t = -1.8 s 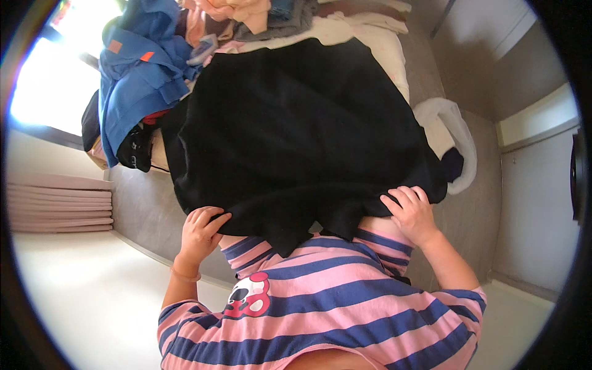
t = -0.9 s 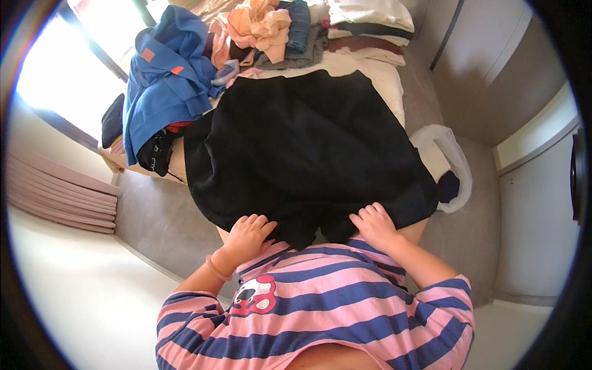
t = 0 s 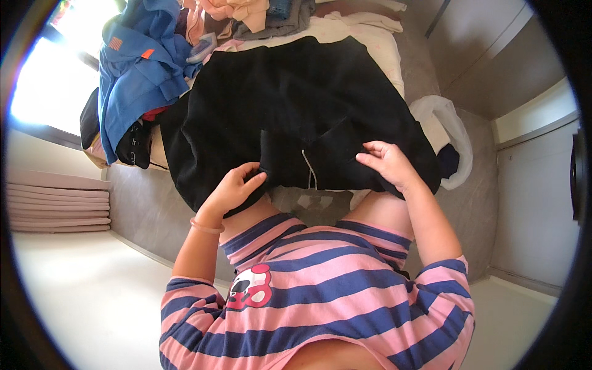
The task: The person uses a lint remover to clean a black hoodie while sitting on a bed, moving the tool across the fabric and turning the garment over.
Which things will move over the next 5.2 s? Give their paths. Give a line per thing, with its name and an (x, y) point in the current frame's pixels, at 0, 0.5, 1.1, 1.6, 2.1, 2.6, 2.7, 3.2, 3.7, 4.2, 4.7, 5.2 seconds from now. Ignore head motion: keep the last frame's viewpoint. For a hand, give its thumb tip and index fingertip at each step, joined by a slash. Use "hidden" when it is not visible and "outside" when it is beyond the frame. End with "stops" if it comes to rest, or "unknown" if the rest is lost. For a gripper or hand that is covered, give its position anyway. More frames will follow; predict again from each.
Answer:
black zip-neck sweatshirt: (298, 120) (289, 118) (291, 93) (283, 90) (277, 91) (274, 94) (270, 95) (296, 101) (287, 96) (297, 144) (298, 137) (294, 141)
left hand: (265, 175)/(262, 167) (258, 172)/(255, 167) (276, 99)/(275, 86) (313, 146)/(313, 135) (320, 143)/(323, 131) (321, 138)/(324, 129) (321, 139)/(324, 130) (253, 95)/(248, 82) (243, 101)/(233, 82) (228, 251)/(220, 243) (196, 98)/(194, 89) (211, 77)/(204, 83)
right hand: (357, 157)/(357, 149) (357, 175)/(382, 169) (336, 92)/(333, 74) (315, 131)/(316, 120) (324, 104)/(326, 101) (331, 25)/(332, 28) (326, 27)/(326, 31) (382, 80)/(389, 72) (396, 133)/(393, 122) (416, 234)/(406, 226) (394, 84)/(392, 84) (364, 59)/(372, 59)

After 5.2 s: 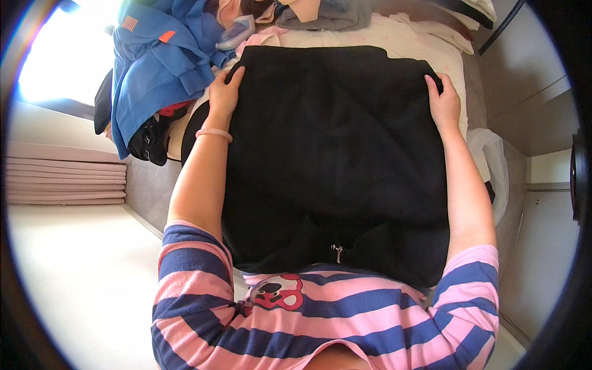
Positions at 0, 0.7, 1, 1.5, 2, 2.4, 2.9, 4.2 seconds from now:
black zip-neck sweatshirt: (335, 157) (357, 134) (353, 138) (350, 134) (339, 137) (346, 136) (351, 132) (339, 134)
left hand: (245, 67)/(237, 71) (267, 43)/(256, 42) (269, 41)/(257, 43) (273, 43)/(262, 44) (273, 43)/(264, 46) (273, 41)/(264, 43) (271, 41)/(261, 44) (275, 39)/(265, 37)
right hand: (427, 76)/(435, 76) (448, 63)/(452, 61) (452, 61)/(455, 58) (334, 53)/(336, 43) (298, 73)/(302, 67) (317, 87)/(319, 90) (368, 125)/(364, 118) (315, 74)/(320, 70)

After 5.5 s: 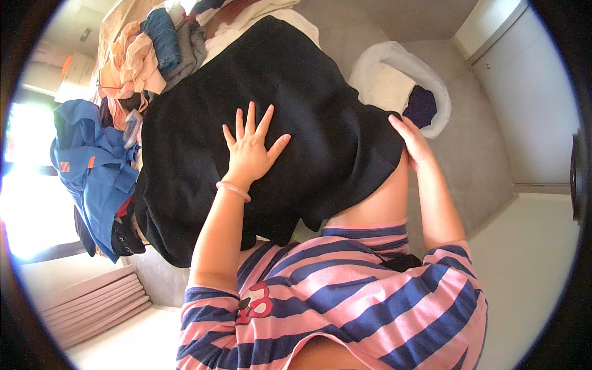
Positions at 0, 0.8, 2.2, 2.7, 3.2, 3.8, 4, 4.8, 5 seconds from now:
black zip-neck sweatshirt: (273, 129) (262, 142) (257, 138) (243, 152) (246, 149) (253, 151) (253, 152) (242, 147) (243, 150)
left hand: (285, 138)/(270, 107) (288, 132)/(268, 100) (359, 259)/(389, 250) (201, 217)/(205, 233) (265, 224)/(262, 218) (234, 215)/(235, 207) (184, 199)/(179, 197) (220, 207)/(204, 195) (210, 206)/(199, 198)
right hand: (397, 114)/(385, 117) (425, 141)/(408, 141) (367, 161)/(367, 161) (386, 164)/(387, 161) (402, 169)/(401, 144) (416, 165)/(410, 144) (421, 166)/(407, 148) (306, 134)/(301, 106) (315, 121)/(309, 95)

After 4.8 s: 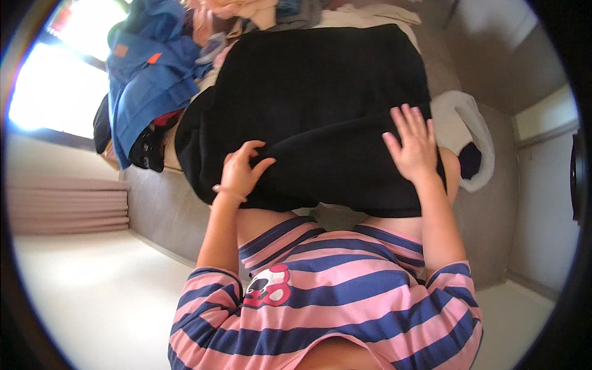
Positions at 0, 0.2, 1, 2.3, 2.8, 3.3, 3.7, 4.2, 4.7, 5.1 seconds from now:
black zip-neck sweatshirt: (314, 118) (316, 121) (314, 121) (325, 126) stops
light blue and white lint remover: (212, 49) (212, 49) (212, 49) (212, 49) (212, 49) (212, 49) (211, 51) (208, 49) (207, 70) (356, 136)
left hand: (270, 163)/(259, 145) (262, 158)/(254, 145) (186, 170)/(185, 153) (215, 211)/(228, 194) (272, 189)/(277, 167) (261, 161)/(263, 138) (207, 61)/(192, 52) (216, 55)/(196, 61) (183, 86)/(205, 83) (340, 172)/(342, 147)
right hand: (385, 134)/(391, 109) (395, 127)/(399, 104) (267, 171)/(255, 147) (421, 161)/(411, 156) (379, 164)/(376, 146) (386, 150)/(383, 134) (389, 111)/(387, 100) (386, 115)/(385, 104) (389, 107)/(388, 98) (365, 168)/(377, 127)

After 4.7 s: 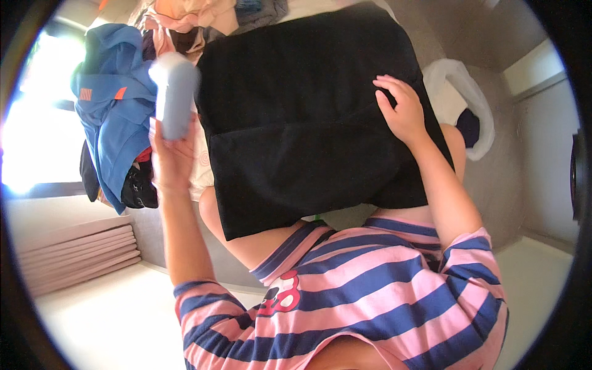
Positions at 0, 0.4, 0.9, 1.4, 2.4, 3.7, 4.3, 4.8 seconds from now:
light blue and white lint remover: (175, 94) (352, 141) (357, 182) (335, 167) (283, 146) (288, 142) (290, 154) (304, 153)
left hand: (154, 118)/(177, 107) (345, 180)/(340, 147) (387, 226)/(359, 177) (330, 196)/(331, 178) (322, 194)/(330, 178) (306, 199)/(297, 170) stops
right hand: (381, 92)/(378, 81) (372, 172)/(375, 121) (382, 182)/(375, 153) (347, 185)/(353, 136) (298, 158)/(279, 120) (306, 157)/(285, 119) (311, 165)/(291, 126) (325, 161)/(303, 124)

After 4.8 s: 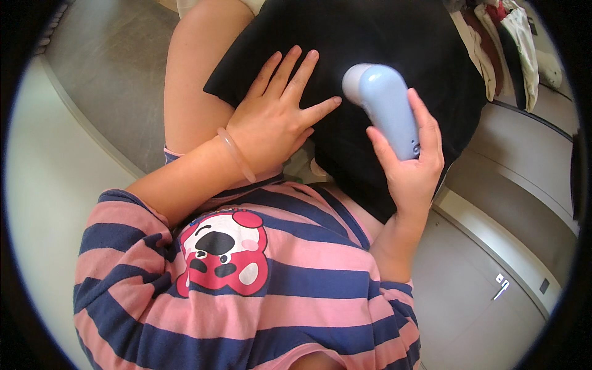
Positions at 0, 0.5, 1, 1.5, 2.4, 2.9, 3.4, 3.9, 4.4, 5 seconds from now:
black zip-neck sweatshirt: (347, 69) (347, 69) (347, 69) (347, 69) (347, 69) (351, 78) stops
light blue and white lint remover: (386, 107) (401, 139) (388, 130) (406, 168) (407, 171) (403, 170) (406, 173) (402, 175) (435, 169) (416, 151)
left hand: (304, 128)/(341, 101) (302, 129)/(338, 104) (296, 129)/(334, 103) (309, 164)/(345, 147) (314, 169)/(347, 151) (362, 140)/(342, 141) (359, 154)/(364, 158) (359, 159)/(360, 161) (349, 140)/(362, 140) (346, 145)/(363, 133)
right hand: (378, 129)/(414, 93) (391, 156)/(429, 131) (376, 152)/(418, 123) (390, 185)/(431, 167) (390, 186)/(429, 169) (388, 187)/(425, 166) (385, 193)/(422, 169) (385, 193)/(425, 171) (418, 182)/(455, 171) (396, 166)/(438, 146)

